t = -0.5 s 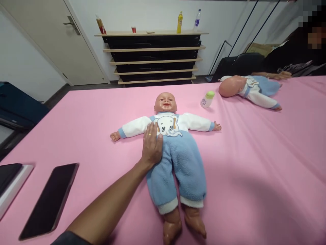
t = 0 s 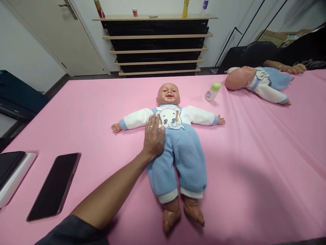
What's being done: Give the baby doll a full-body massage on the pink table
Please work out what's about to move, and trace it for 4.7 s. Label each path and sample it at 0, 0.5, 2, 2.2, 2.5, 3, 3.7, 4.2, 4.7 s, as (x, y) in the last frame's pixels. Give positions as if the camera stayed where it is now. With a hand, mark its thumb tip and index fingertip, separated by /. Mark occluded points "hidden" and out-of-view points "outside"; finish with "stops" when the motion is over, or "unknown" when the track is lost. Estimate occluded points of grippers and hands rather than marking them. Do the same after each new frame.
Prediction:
left hand: (163, 128)/(160, 116) (163, 129)/(161, 116) (166, 128)/(163, 114) (165, 129)/(163, 115) (163, 129)/(163, 116) (166, 130)/(164, 115) (163, 130)/(161, 115) (183, 136)/(192, 126) (175, 125)/(175, 112)

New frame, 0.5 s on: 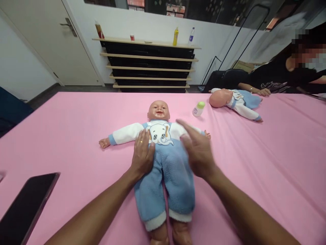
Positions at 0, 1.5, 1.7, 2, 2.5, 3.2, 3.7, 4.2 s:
left hand: (153, 144)/(151, 131) (156, 143)/(153, 129) (155, 144)/(152, 130) (153, 144)/(153, 131) (155, 145)/(154, 131) (152, 145)/(151, 130) (171, 152)/(179, 142) (164, 140)/(164, 127)
right hand: (171, 141)/(171, 126) (161, 149)/(170, 132) (161, 160)/(166, 141) (157, 149)/(155, 133) (165, 146)/(172, 132) (156, 145)/(158, 128) (164, 151)/(172, 132) (163, 151)/(171, 131)

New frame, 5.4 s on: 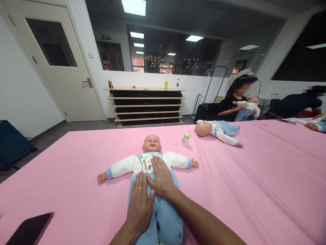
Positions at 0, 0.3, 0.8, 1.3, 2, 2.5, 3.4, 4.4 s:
left hand: (151, 192)/(146, 175) (150, 191)/(145, 175) (150, 182)/(149, 165) (147, 174)/(145, 160) (153, 183)/(150, 166) (155, 179)/(155, 164) (157, 179)/(158, 164) (160, 188)/(164, 171)
right hand: (148, 175)/(152, 158) (151, 186)/(157, 167) (157, 189)/(160, 169) (149, 179)/(149, 163) (153, 187)/(154, 169) (150, 183)/(151, 160) unknown

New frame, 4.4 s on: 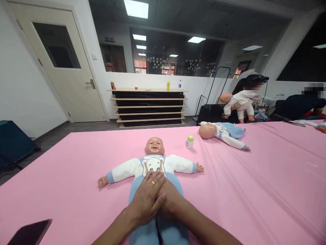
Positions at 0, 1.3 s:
left hand: (164, 196)/(168, 177) (156, 179)/(161, 165)
right hand: (148, 198)/(143, 178) (150, 190)/(147, 162)

